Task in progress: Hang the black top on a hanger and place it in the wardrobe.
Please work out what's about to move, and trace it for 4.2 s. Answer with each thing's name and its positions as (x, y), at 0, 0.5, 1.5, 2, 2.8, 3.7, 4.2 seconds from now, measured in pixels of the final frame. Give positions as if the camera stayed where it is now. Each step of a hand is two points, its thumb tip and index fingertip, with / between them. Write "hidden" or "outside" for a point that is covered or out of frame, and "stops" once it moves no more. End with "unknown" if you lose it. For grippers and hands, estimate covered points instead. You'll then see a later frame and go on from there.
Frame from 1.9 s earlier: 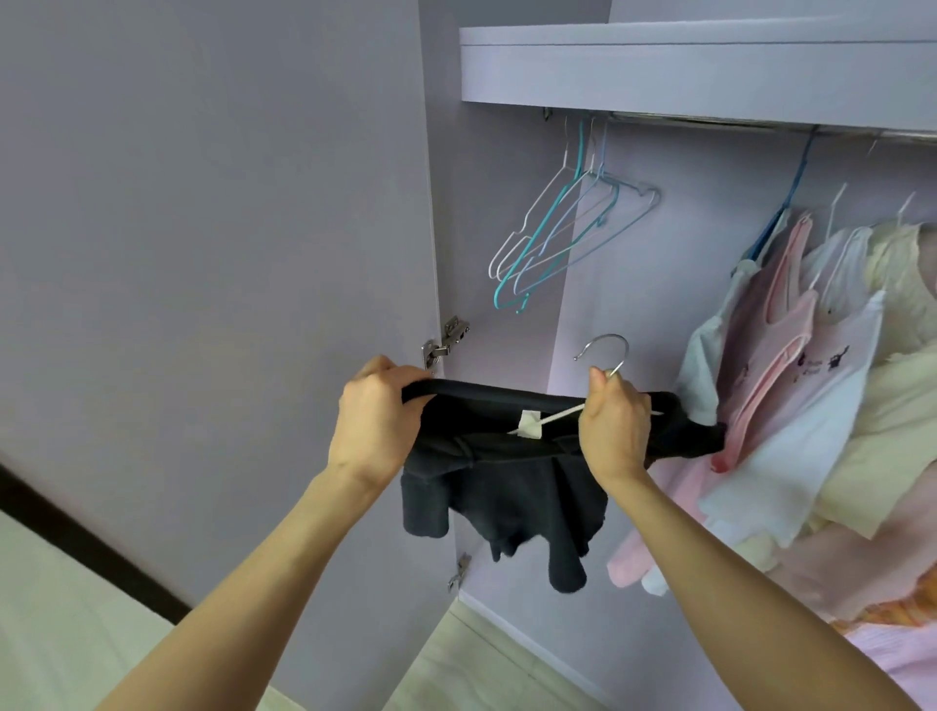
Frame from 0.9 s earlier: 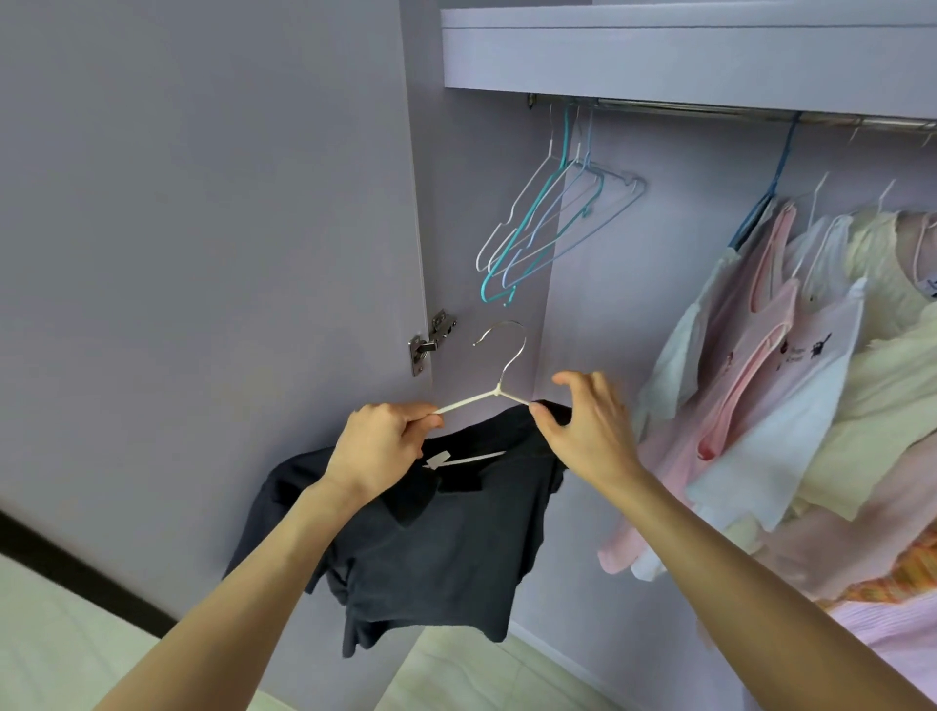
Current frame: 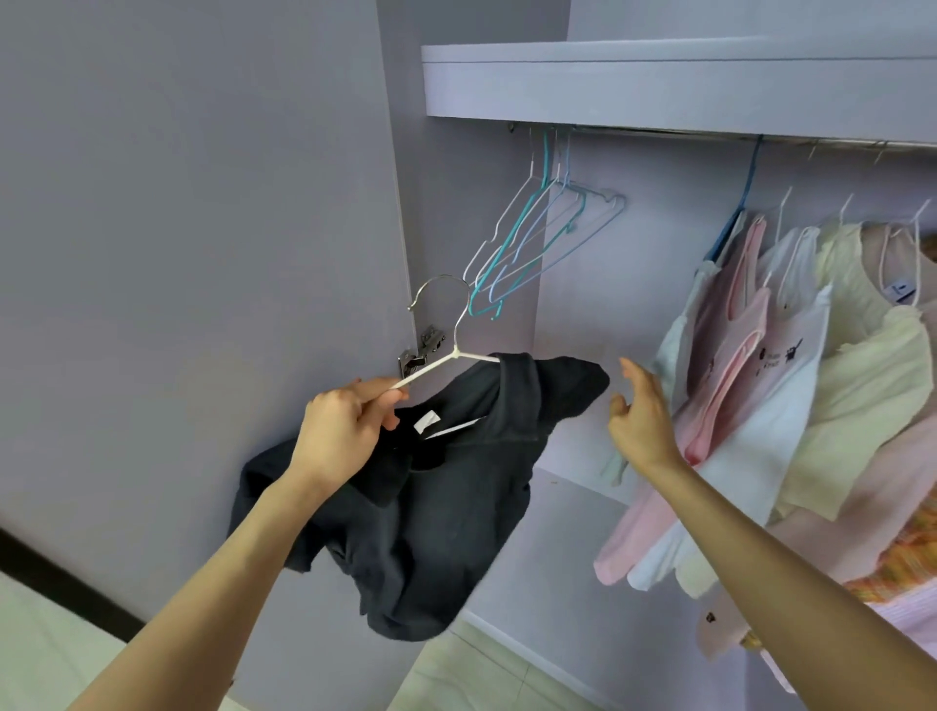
black top: (432, 513) (465, 510) (606, 551) (625, 539) (588, 490) (628, 351) (638, 318)
white hanger with metal hook: (455, 362) (465, 362) (728, 427) (685, 425) (596, 302) (668, 201) (666, 189)
left hand: (388, 386)/(404, 388) (395, 385)/(411, 392) (450, 432)/(456, 430) (583, 415)/(588, 422) (525, 309)/(538, 287) (587, 191)/(623, 96) (566, 267)/(583, 197)
right hand: (616, 395)/(622, 360) (674, 427)/(664, 439) (716, 407)/(702, 426) (672, 410)/(662, 423) (666, 404)/(683, 436) (677, 277)/(680, 275) (658, 335)/(672, 304)

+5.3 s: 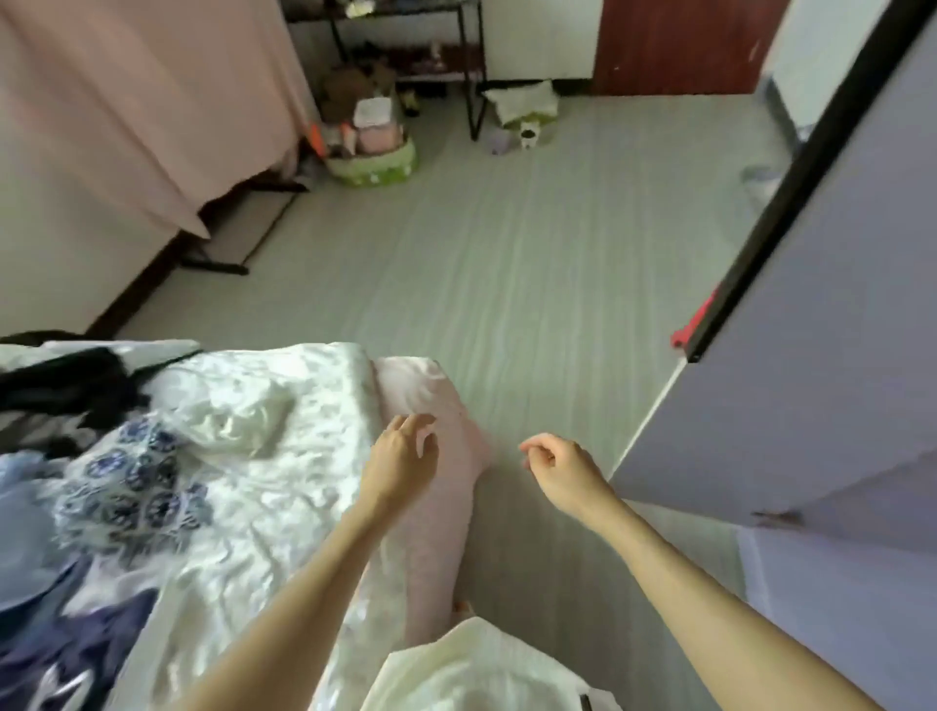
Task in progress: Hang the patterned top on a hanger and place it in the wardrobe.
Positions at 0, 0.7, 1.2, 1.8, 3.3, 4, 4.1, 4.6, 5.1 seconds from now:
blue and cream patterned top: (139, 484) (139, 484) (150, 458) (236, 483) outside outside outside outside outside
left hand: (427, 437)/(431, 416) (79, 515)/(52, 497) (124, 476)/(126, 460) (187, 472)/(186, 471) outside outside outside outside outside
right hand: (531, 450)/(515, 452) (177, 453)/(173, 461) (182, 439)/(188, 435) (229, 463)/(230, 441) outside outside outside outside outside

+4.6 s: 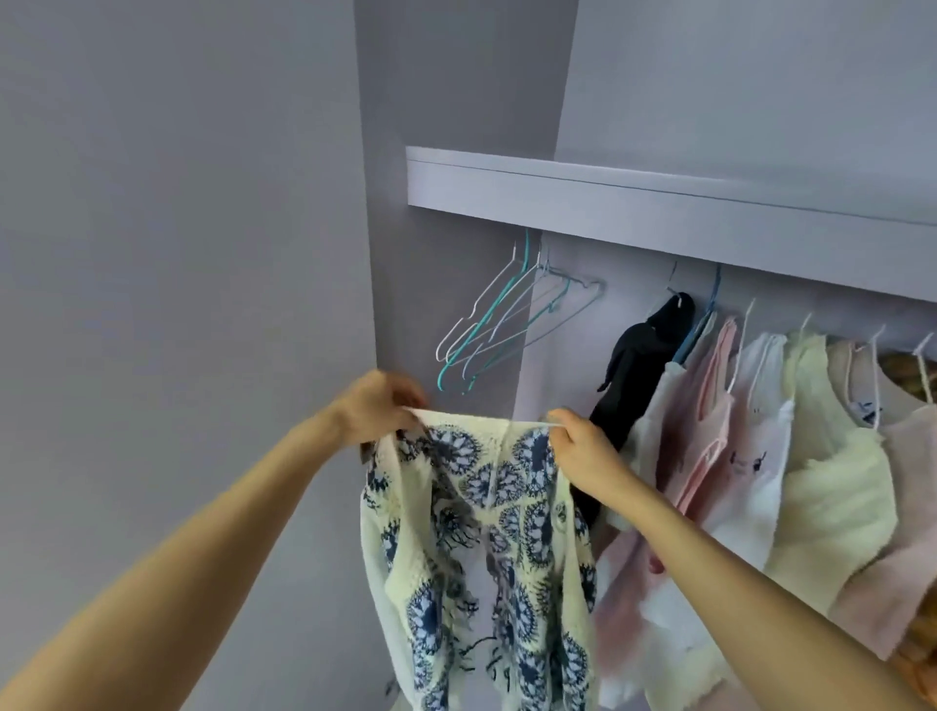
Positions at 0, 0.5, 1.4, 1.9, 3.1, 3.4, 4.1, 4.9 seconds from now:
blue and cream patterned top: (483, 542) (396, 532) (398, 521) (371, 618) (397, 593) (379, 637) (353, 623) (426, 589)
light blue hanger: (539, 315) (539, 315) (588, 336) (580, 497) (517, 525) (503, 533) (484, 557) (436, 456)
left hand: (409, 425)/(426, 417) (399, 389)/(410, 385) (383, 394)/(394, 381) (389, 454)/(372, 486) (433, 449)/(428, 462) (420, 501)/(414, 508) (374, 481)/(358, 494) (329, 461)/(325, 471)
right hand: (553, 424)/(538, 417) (497, 379)/(494, 369) (503, 388)/(498, 378) (548, 509)/(552, 506) (521, 466)/(538, 517) (503, 482)/(514, 526) (410, 509)/(424, 518) (553, 458)/(538, 445)

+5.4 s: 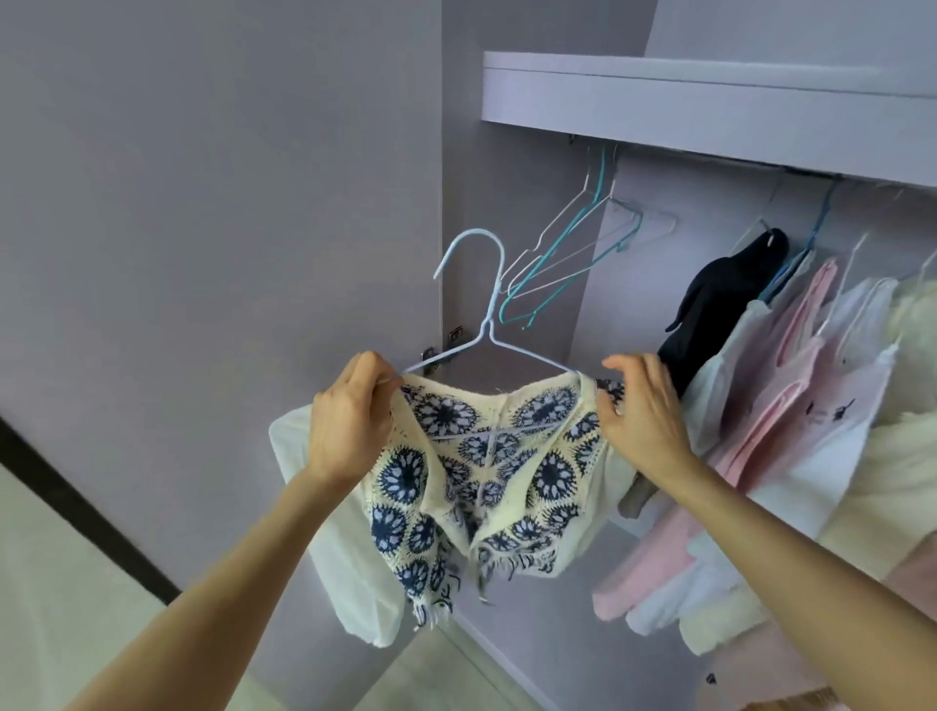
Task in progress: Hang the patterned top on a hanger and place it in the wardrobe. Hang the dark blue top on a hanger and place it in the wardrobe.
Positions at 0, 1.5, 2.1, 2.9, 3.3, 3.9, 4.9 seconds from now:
blue and cream patterned top: (476, 484) (566, 526) (577, 421) (609, 377) (623, 417) (577, 433) (577, 433)
light blue hanger: (488, 367) (586, 391) (606, 276) (669, 248) (672, 258) (668, 262) hidden
left hand: (385, 377)/(381, 382) (485, 371)/(490, 374) (527, 266)/(537, 230) (595, 202)/(614, 109) (584, 223)/(611, 136) (468, 437)/(477, 402) unknown
right hand: (604, 396)/(606, 373) (686, 474)/(690, 493) (631, 390)/(636, 394) (654, 311)/(669, 300) (662, 353)/(684, 326) (539, 493)/(527, 482) unknown

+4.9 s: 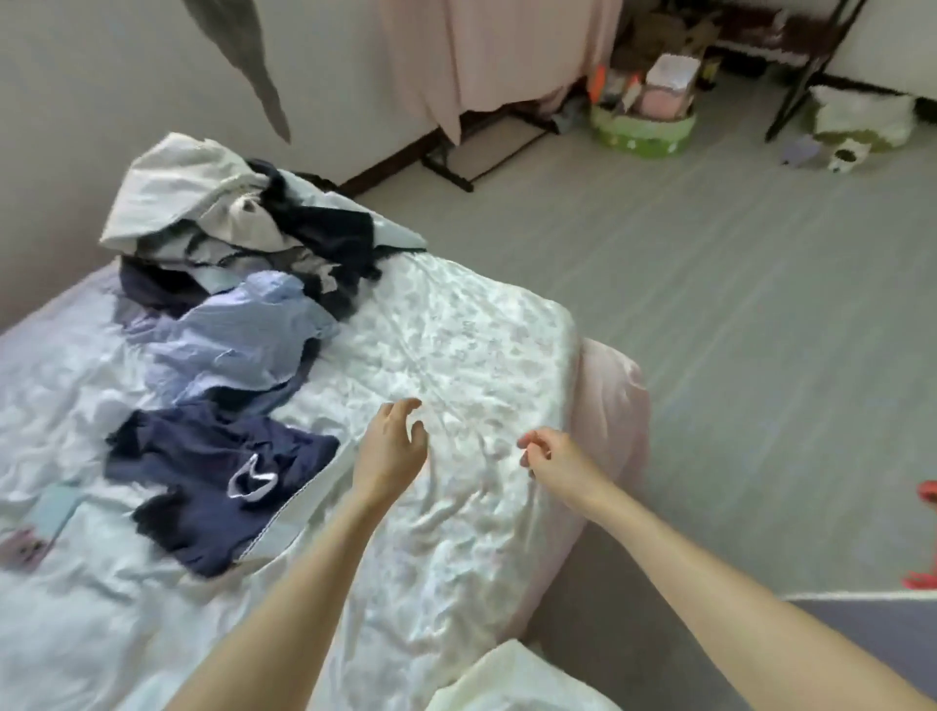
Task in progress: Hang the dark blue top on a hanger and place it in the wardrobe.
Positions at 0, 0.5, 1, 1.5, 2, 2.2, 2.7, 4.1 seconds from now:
dark blue top with white collar: (227, 484) (227, 484) (228, 479) (288, 456) (744, 485) outside outside hidden
left hand: (415, 422)/(416, 399) (314, 509)/(284, 476) (263, 493)/(272, 492) (370, 420)/(357, 381) (644, 397)/(671, 339) (854, 446)/(872, 397) outside unknown
right hand: (532, 445)/(516, 448) (345, 441)/(336, 438) (338, 464)/(318, 439) (412, 393)/(403, 388) (864, 421)/(861, 429) outside outside unknown

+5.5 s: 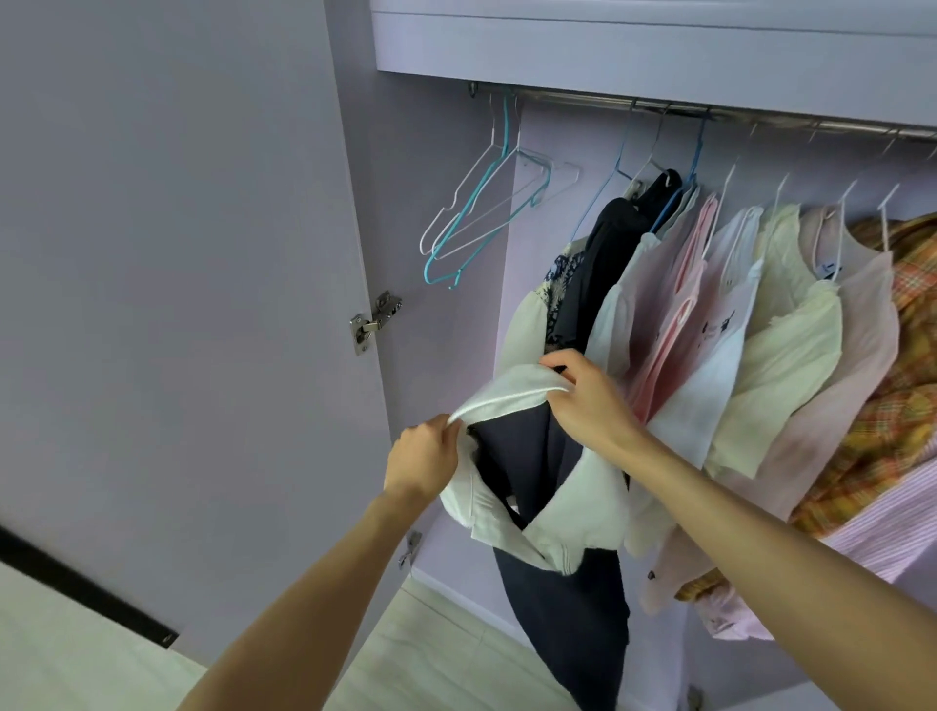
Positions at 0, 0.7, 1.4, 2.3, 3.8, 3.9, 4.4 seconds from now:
dark blue top with white collar: (542, 498) (506, 437) (429, 423) (368, 341) (364, 355) (368, 356) (407, 393)
white wire hanger: (490, 205) (490, 205) (490, 205) (490, 205) (536, 177) (549, 166) (573, 262)
left hand: (450, 418)/(445, 442) (396, 323)/(393, 323) (362, 283)/(362, 308) (325, 287)/(344, 270) (328, 294)/(338, 275) (336, 281)/(338, 270) (383, 282)/(377, 289)
right hand: (558, 390)/(533, 362) (618, 350)/(607, 311) (525, 363)/(508, 353) (441, 223)/(436, 223) (525, 204)/(520, 223) (535, 200)/(528, 215) (552, 341)/(554, 324)

